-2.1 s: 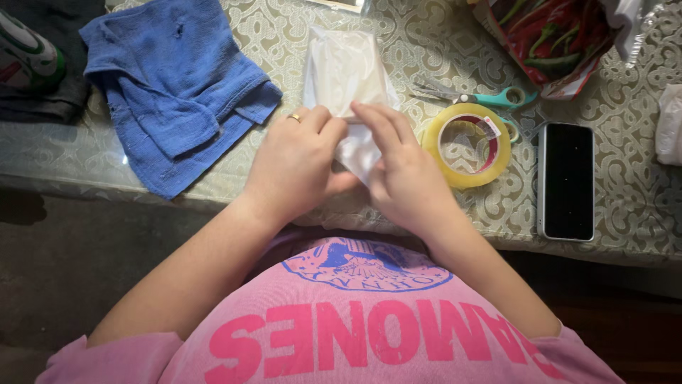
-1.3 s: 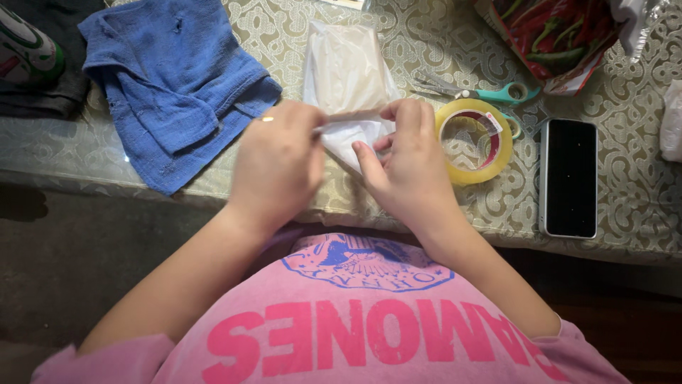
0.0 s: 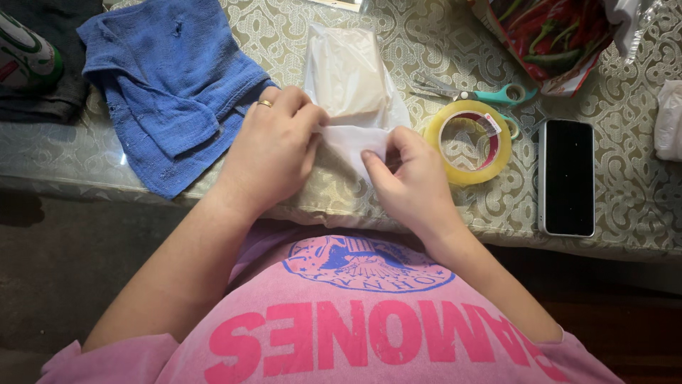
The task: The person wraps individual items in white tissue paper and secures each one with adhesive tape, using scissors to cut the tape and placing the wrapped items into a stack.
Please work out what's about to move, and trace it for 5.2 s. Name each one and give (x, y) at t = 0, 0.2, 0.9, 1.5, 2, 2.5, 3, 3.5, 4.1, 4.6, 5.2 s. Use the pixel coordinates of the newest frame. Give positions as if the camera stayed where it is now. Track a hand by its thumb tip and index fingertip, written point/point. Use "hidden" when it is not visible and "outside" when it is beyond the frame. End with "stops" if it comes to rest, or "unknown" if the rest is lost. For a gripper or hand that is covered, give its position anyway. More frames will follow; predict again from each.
left hand: (317, 136)/(320, 125) (319, 131)/(319, 123) (360, 186)/(360, 139) (373, 202)/(361, 144) (377, 211)/(382, 151) (379, 213)/(373, 155) (381, 213)/(373, 156) (376, 221)/(366, 168) (365, 198)/(355, 144) (346, 180)/(347, 148) (352, 142)/(348, 139)
right hand: (365, 155)/(386, 163) (370, 154)/(382, 152) (378, 145)/(394, 130) (398, 135)/(414, 111) (415, 153)/(399, 149) (418, 126)/(417, 100) (396, 135)/(401, 106) (367, 132)/(377, 108) (386, 151)/(375, 125) (382, 178)/(374, 138) (373, 182)/(371, 145)

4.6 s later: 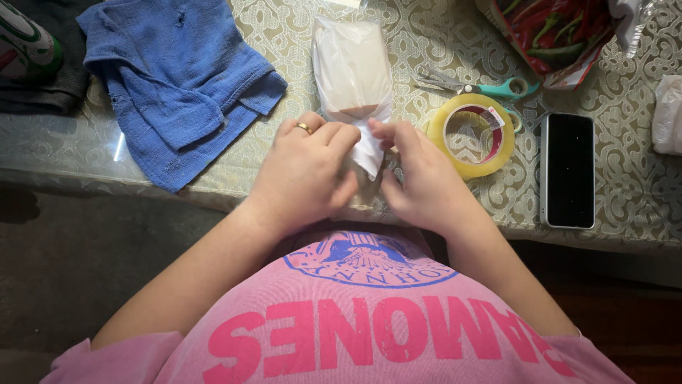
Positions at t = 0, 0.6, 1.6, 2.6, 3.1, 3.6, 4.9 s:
white wrapped packet: (353, 73) (350, 69) (345, 73) (354, 87) (354, 88) (352, 84) (358, 89)
left hand: (351, 174)/(352, 141) (357, 136)/(352, 133) (345, 163)/(345, 153) (345, 156)/(333, 152) (343, 160)/(339, 154) (348, 157)/(341, 151) (344, 151)/(344, 140)
right hand: (386, 172)/(379, 131) (377, 177)/(376, 139) (361, 138)/(364, 133) (365, 153)/(376, 154) (362, 155)/(378, 158) (362, 160)/(360, 152) (368, 142)/(371, 137)

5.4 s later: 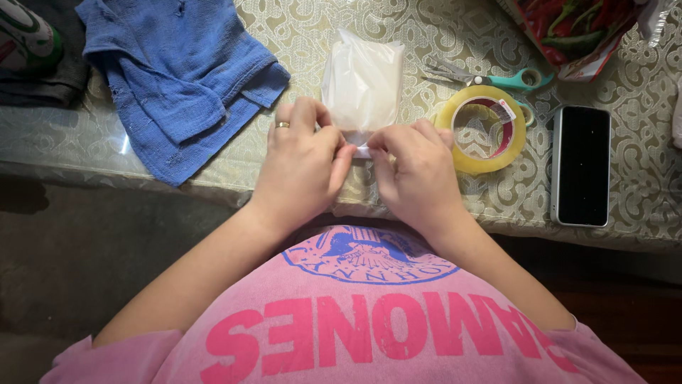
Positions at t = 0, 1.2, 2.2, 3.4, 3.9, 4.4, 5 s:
white wrapped packet: (363, 87) (363, 85) (358, 83) (355, 78) (357, 79) (364, 91) (364, 73)
left hand: (350, 151)/(338, 147) (357, 143)/(351, 131) (385, 191)/(366, 116) (412, 217)/(397, 125) (413, 219)/(397, 123) (421, 199)/(402, 118) (431, 128)/(445, 76)
right hand: (375, 155)/(373, 149) (377, 137)/(379, 133) (379, 121)/(387, 109) (321, 125)/(340, 55) (330, 121)/(342, 57) (473, 162)/(480, 128) (447, 176)/(463, 149)

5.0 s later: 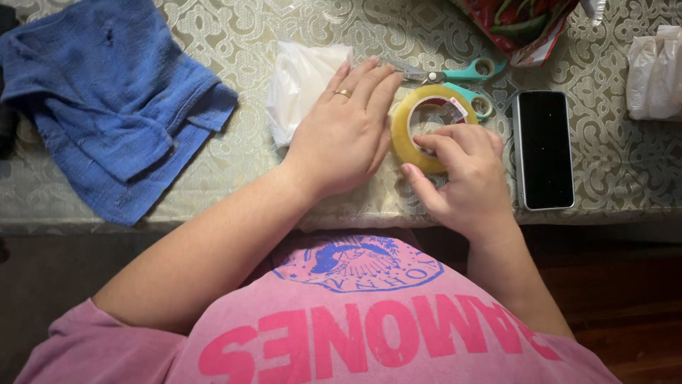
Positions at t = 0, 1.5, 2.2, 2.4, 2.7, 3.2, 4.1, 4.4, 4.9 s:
yellowish roll of clear tape: (434, 128) (404, 126) (420, 136) (420, 135) (424, 145) (424, 147) (422, 151) (421, 150) (433, 151)
teal-handled scissors: (444, 77) (444, 77) (444, 77) (444, 77) (444, 77) (446, 89) (494, 101) (491, 100) (495, 83)
left hand: (386, 126)/(391, 74) (385, 77)/(370, 44) (367, 80)/(374, 42) (375, 105)/(382, 25) (396, 118)/(384, 23) (392, 119)/(392, 27) (392, 121)/(395, 31) (393, 119)/(391, 26) (400, 126)/(403, 33)
right hand: (408, 170)/(419, 142) (398, 179)/(415, 133) (399, 156)/(433, 112) (401, 153)/(435, 110) (499, 85)/(515, 53) (474, 128)/(493, 96) (579, 129)/(592, 100) (581, 124)/(597, 107) (508, 126)/(542, 118)

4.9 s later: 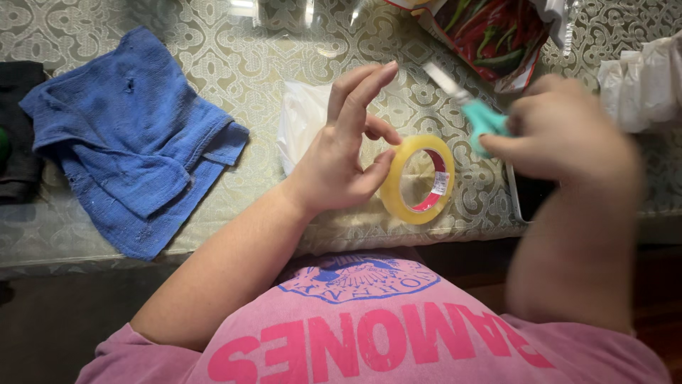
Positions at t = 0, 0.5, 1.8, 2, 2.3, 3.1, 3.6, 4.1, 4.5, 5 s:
white wrapped packet: (305, 119) (305, 119) (305, 119) (305, 119) (305, 119) (288, 136) (287, 135) (288, 129) stops
yellowish roll of clear tape: (418, 178) (425, 179) (407, 169) stops
teal-handled scissors: (472, 108) (451, 100) stops
cut strip of clear tape: hidden hidden (392, 100) (354, 92) (336, 104) (336, 124) (329, 146) (322, 147) (320, 148) (315, 152)
left hand: (388, 153)/(384, 75) (385, 155)/(401, 88) (348, 126)/(349, 53) (313, 97)/(292, 28) (276, 91)/(269, 42) (351, 227)/(327, 164) (354, 218)/(334, 161) stops
right hand: (488, 144)/(519, 135) (417, 169)/(417, 123) (401, 101)/(401, 101) (381, 124)/(384, 91) (327, 156)/(344, 97) (346, 125)/(332, 111) (328, 129)/(337, 130) (321, 144)/(332, 144) (322, 145)/(332, 146) (314, 149)/(335, 147)

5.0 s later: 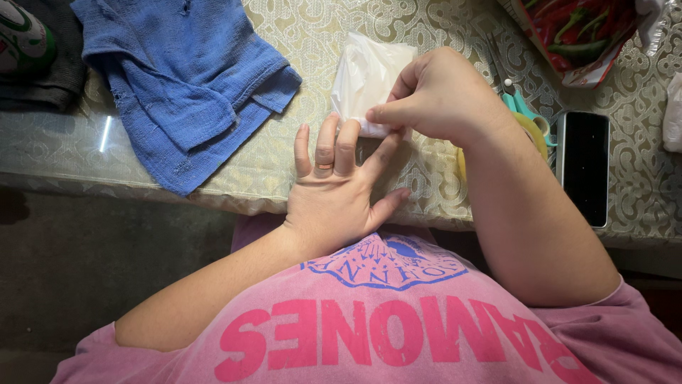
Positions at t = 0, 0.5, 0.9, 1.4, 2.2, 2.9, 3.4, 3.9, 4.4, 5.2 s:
white wrapped packet: (369, 83) (371, 82) (370, 81) (378, 84) (394, 89) (486, 109) outside outside outside outside
left hand: (404, 193)/(395, 133) (404, 190)/(395, 132) (405, 190)/(397, 132) (404, 192)/(402, 131) (396, 193)/(371, 113) (442, 144)/(424, 77) outside outside outside (668, 101)/(652, 105)
right hand: (376, 115)/(397, 118) (371, 115)/(398, 119) (368, 119)/(400, 115) (393, 125)/(430, 113) (403, 155)/(395, 120) (435, 149)/(467, 90) outside outside outside outside

